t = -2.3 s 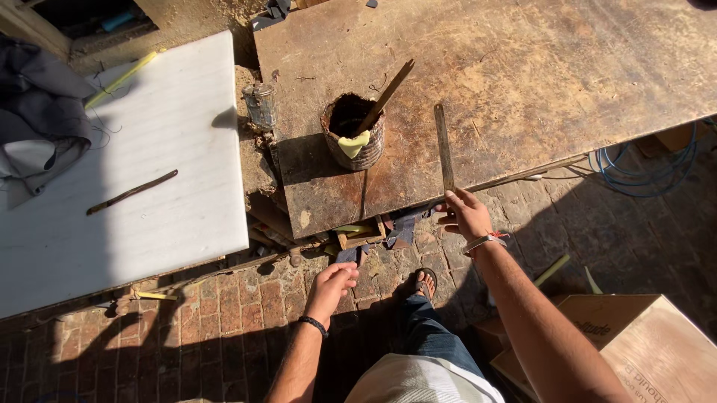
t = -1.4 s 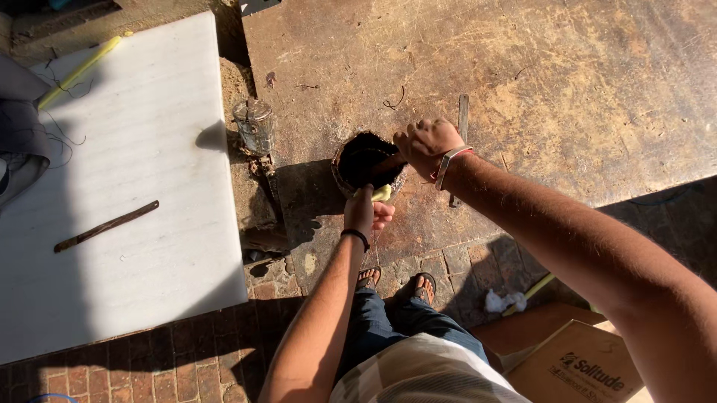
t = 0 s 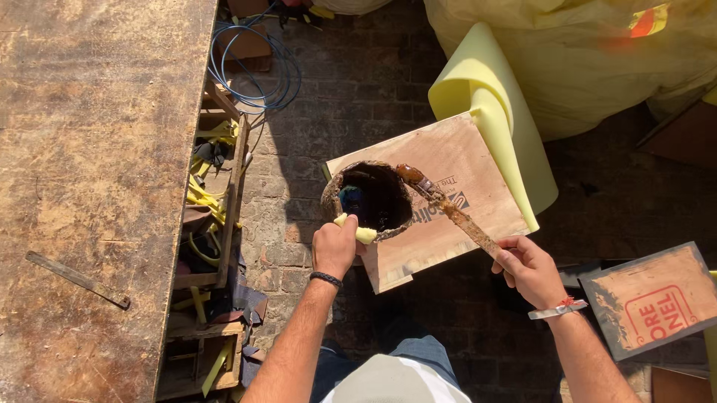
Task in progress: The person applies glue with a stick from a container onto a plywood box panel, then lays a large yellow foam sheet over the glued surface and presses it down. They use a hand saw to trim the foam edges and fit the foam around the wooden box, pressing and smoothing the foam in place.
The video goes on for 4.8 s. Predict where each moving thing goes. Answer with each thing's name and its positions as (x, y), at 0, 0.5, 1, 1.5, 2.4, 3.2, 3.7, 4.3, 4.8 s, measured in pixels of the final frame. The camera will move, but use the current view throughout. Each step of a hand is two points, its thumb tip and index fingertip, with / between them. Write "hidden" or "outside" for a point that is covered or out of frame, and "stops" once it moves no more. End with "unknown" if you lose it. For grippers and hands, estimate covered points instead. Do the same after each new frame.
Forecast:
glue-crusted can with foam grip: (370, 201) (376, 205) (356, 213) (323, 228) (315, 248) (322, 304) (334, 305) (377, 286) (402, 279)
wooden glue stick: (454, 213) (479, 156) (478, 154) (399, 174) (366, 188) (426, 303) (415, 313) (449, 297) (536, 279)
left hand: (352, 215)/(354, 239) (360, 220)/(368, 248) (340, 231)/(349, 254) (311, 247)/(325, 265) (301, 265)/(316, 277) (305, 315)/(319, 331) (316, 316)/(328, 332) (356, 298)/(364, 315) (378, 288)/(383, 311)
right hand: (500, 251)/(494, 248) (497, 187)/(500, 183) (493, 185)/(496, 181) (431, 194)/(431, 190) (397, 210)/(398, 208) (448, 349)/(453, 340) (441, 359)/(443, 349) (482, 336)/(483, 331) (540, 322)/(542, 318)

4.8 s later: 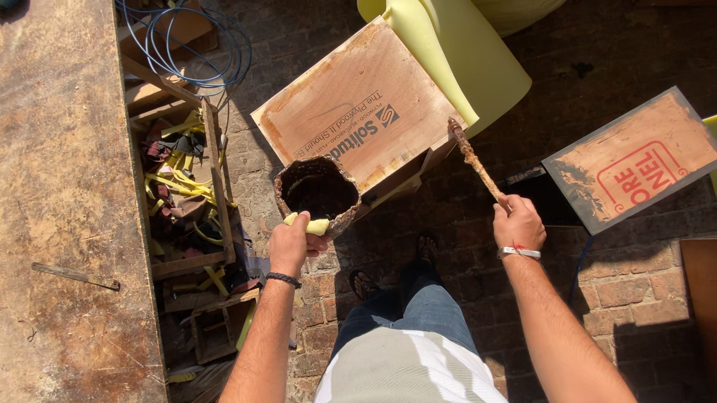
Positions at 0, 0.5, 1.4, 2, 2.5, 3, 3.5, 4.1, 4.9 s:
glue-crusted can with foam grip: (317, 197) (326, 189) (310, 183) (287, 192) (260, 213) (271, 210) (291, 204) (305, 202) (290, 205)
wooden glue stick: (477, 166) (481, 145) (459, 116) (390, 68) (331, 134) (379, 173) (401, 97) (467, 159) (354, 80)
left hand: (303, 213)/(320, 234) (314, 206)/(332, 225) (301, 203)/(321, 219) (276, 213)/(299, 225) (254, 234)/(280, 242) (262, 230)/(287, 238) (280, 225)/(302, 235) (292, 222)/(313, 234) (280, 224)/(304, 235)
right hand: (487, 208)/(490, 204) (505, 183)/(509, 177) (487, 147)/(491, 142) (419, 98)/(416, 93) (374, 134)/(365, 134) (425, 180)/(419, 175) (412, 125)/(413, 128) (489, 191)/(488, 190) (371, 96)/(374, 99)

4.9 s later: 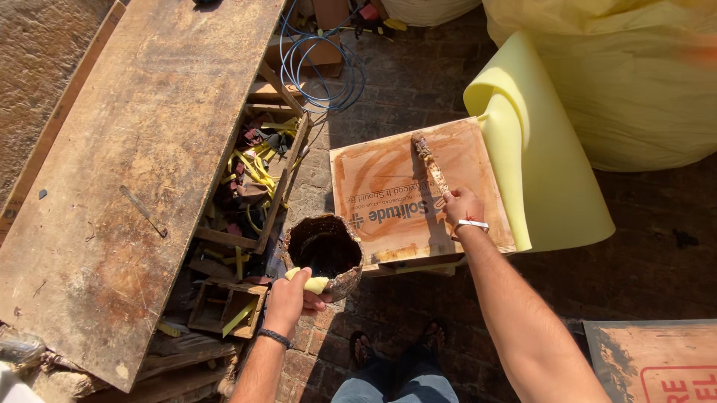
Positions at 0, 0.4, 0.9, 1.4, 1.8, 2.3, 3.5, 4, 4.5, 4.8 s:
glue-crusted can with foam grip: (323, 256) (299, 263) (313, 251) (344, 248) (353, 244) (356, 247) (354, 255) (351, 255) (339, 243) (318, 228)
wooden glue stick: (434, 170) (367, 185) (386, 299) (513, 308) (507, 313) (505, 315) (562, 307) (541, 293) (450, 215) (319, 226)
left hand: (306, 270)/(321, 288) (282, 277)/(301, 291) (297, 266)/(315, 283) (326, 260)/(339, 276) (337, 256)/(348, 273) (338, 259)/(350, 277) (338, 266)/(350, 284) (334, 265)/(346, 282) (325, 252)/(338, 274) (303, 241)/(311, 262)
right hand: (442, 191)/(444, 194) (381, 206)/(387, 208) (414, 329)/(418, 323) (532, 360)/(539, 356) (533, 364)/(538, 357) (535, 366)/(538, 360) (578, 357)/(592, 355) (561, 335)/(571, 330) (502, 249)/(509, 237) (357, 216)/(354, 213)

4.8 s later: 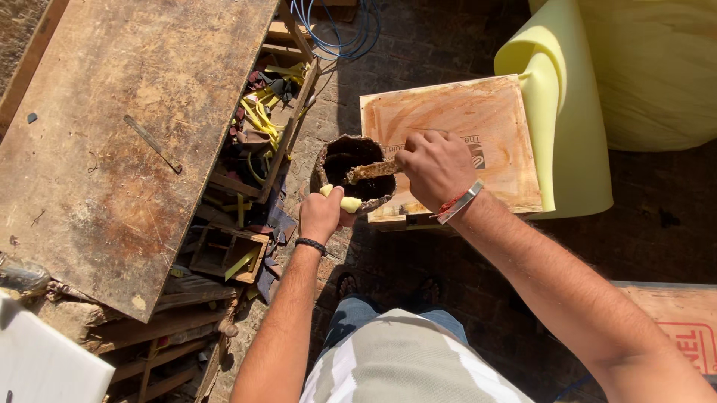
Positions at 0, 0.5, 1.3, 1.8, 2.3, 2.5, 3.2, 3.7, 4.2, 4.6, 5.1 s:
glue-crusted can with foam grip: (354, 176) (168, 170) (123, 222) stops
wooden glue stick: (379, 169) (171, 130) (80, 188) stops
large yellow foam sheet: (560, 112) (560, 112) (560, 112) (560, 112) (560, 112) (573, 133) (608, 160) (676, 175) (669, 173) (685, 169) outside
left hand: (338, 187)/(342, 210) (161, 183)/(187, 187) (205, 200)/(225, 203) (337, 175)/(346, 186) (457, 189)/(459, 202) (452, 195)/(456, 207) (485, 199)/(481, 205) (644, 264)/(702, 232) (632, 235)/(639, 228) outside outside
right hand: (409, 164)/(406, 160) (268, 191)/(259, 177) (335, 195)/(346, 192) (533, 257)/(539, 254) (550, 214)/(536, 228) (552, 220)/(534, 234) (598, 198)/(597, 184) (520, 232)/(520, 214) (508, 213)/(518, 191) (542, 185)/(537, 190) (583, 184)/(584, 185)

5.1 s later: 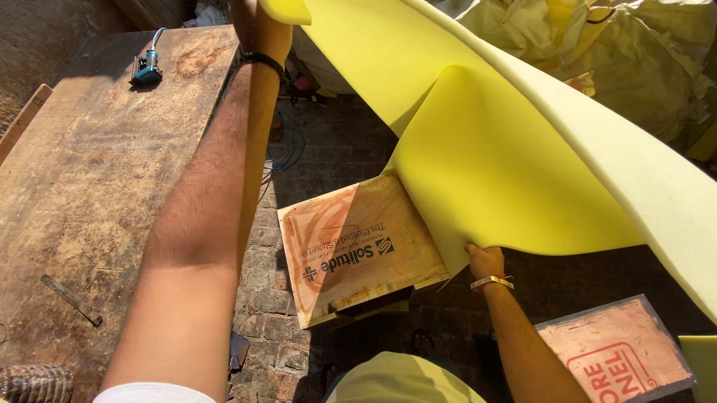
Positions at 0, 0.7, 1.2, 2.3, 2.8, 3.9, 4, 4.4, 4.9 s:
large yellow foam sheet: (515, 140) (213, 190) (262, 237) (313, 258) (323, 251) (344, 240) (347, 241) (347, 236) (339, 225)
left hand: outside (232, 287)/(230, 273) (243, 268)/(264, 263) (225, 324)/(218, 324) (231, 324)/(223, 326) (255, 314)/(248, 316) (256, 314)/(249, 315) (265, 341)/(274, 340) (394, 274)/(395, 249)
right hand: (466, 243)/(469, 243) (391, 257)/(393, 240) (375, 286)/(359, 257) (431, 248)/(435, 227) (409, 257)/(407, 234) (351, 281)/(351, 252) (343, 283)/(343, 254) (301, 309)/(303, 279) (294, 312)/(295, 280)

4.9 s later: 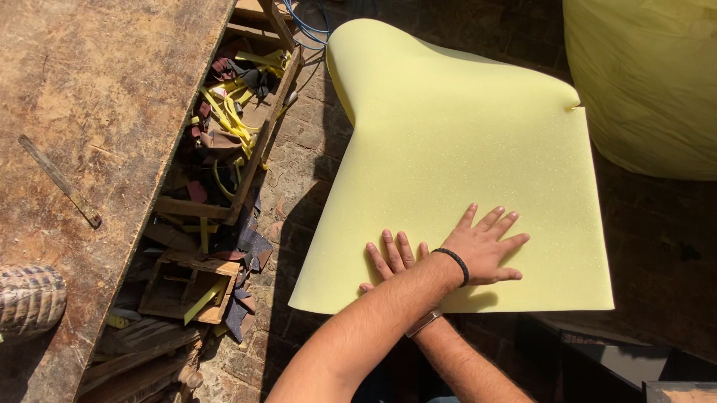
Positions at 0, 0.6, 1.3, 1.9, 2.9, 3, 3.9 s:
large yellow foam sheet: (448, 174) (462, 180) (461, 165) (454, 147) (471, 135) (471, 139) (474, 146)
left hand: (522, 278)/(525, 236) (408, 160)/(389, 129) (539, 147)/(512, 111) (521, 155)/(504, 120) (506, 157)/(492, 123) (507, 156)/(494, 122) (565, 137)/(556, 128)
right hand: (363, 287)/(371, 243) (517, 173)/(540, 136) (571, 152)/(588, 139) (528, 113)/(509, 123) (610, 103)/(626, 101) (613, 102)/(630, 100) (595, 120)/(600, 105)

